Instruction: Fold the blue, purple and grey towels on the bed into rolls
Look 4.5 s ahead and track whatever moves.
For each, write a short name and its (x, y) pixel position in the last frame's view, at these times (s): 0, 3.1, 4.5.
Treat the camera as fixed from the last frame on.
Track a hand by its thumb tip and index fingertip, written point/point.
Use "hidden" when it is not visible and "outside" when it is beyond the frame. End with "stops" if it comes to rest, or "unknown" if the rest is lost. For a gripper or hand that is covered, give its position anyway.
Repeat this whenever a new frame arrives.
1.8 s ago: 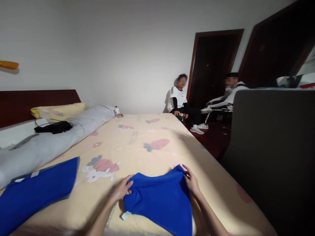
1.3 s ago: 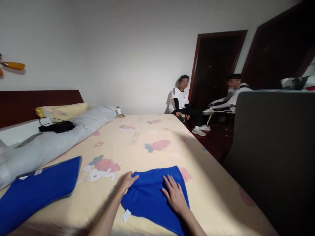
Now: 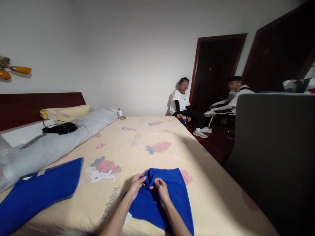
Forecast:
blue towel: (160, 199) (155, 192) (156, 190)
left hand: (147, 177)/(144, 177) (109, 165)/(113, 162) (109, 194)/(108, 187)
right hand: (154, 178)/(154, 182) (199, 166)/(196, 165) (204, 193)/(206, 189)

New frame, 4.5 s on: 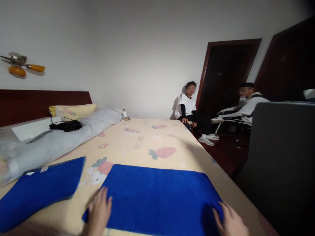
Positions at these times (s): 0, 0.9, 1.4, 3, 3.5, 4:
left hand: (109, 199)/(109, 190) (130, 195)/(132, 183) (125, 174)/(123, 168) (150, 184)/(152, 174) (160, 173)/(160, 168) (163, 177)/(164, 169)
right hand: (213, 210)/(214, 205) (180, 200)/(179, 187) (186, 182)/(188, 174) unknown

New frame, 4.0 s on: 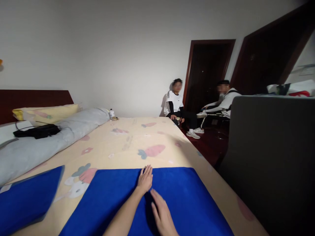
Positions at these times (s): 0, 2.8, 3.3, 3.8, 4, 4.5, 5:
blue towel: (148, 200) (148, 198) (149, 198) (138, 192) (138, 190) (135, 182) (131, 185)
left hand: (153, 176)/(153, 168) (148, 168)/(146, 166) (148, 166)/(146, 163) (128, 147)/(128, 147) (111, 149)/(114, 146) (96, 154)/(98, 149) (89, 154)/(89, 157)

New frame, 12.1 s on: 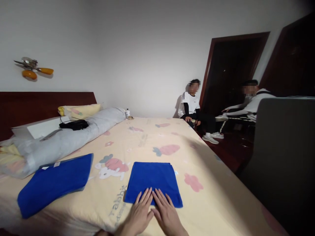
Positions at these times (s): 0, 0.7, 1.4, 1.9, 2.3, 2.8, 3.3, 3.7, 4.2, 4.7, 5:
blue towel: (153, 182) (153, 183) (153, 184) (152, 183) (152, 183) (151, 186) (151, 185) (151, 185) (151, 176) stops
left hand: (148, 209)/(154, 192) (123, 201)/(134, 195) (129, 195)/(135, 184) (135, 202)/(140, 187) (125, 198)/(135, 191) (125, 191)/(130, 183) (145, 199)/(149, 184) (128, 193)/(134, 183) (132, 175)/(135, 170) (139, 183)/(143, 172) (136, 183)/(140, 172)
right hand: (157, 208)/(154, 192) (178, 204)/(173, 197) (174, 194)/(171, 187) (170, 202)/(166, 187) (175, 199)/(172, 191) (177, 189)/(174, 186) (161, 199)/(158, 184) (172, 189)/(168, 182) (169, 172)/(168, 169) (161, 182)/(159, 170) (164, 181)/(162, 169)

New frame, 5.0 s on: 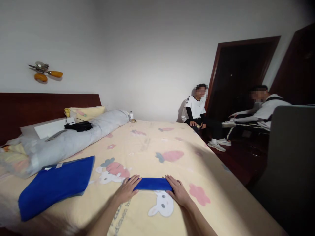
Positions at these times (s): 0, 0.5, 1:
blue towel: (153, 184) (154, 180) (171, 199)
left hand: (137, 190)/(142, 178) (130, 191)/(136, 179) (165, 222)/(165, 213)
right hand: (167, 190)/(165, 177) (174, 177)/(173, 175) (176, 178)/(175, 173)

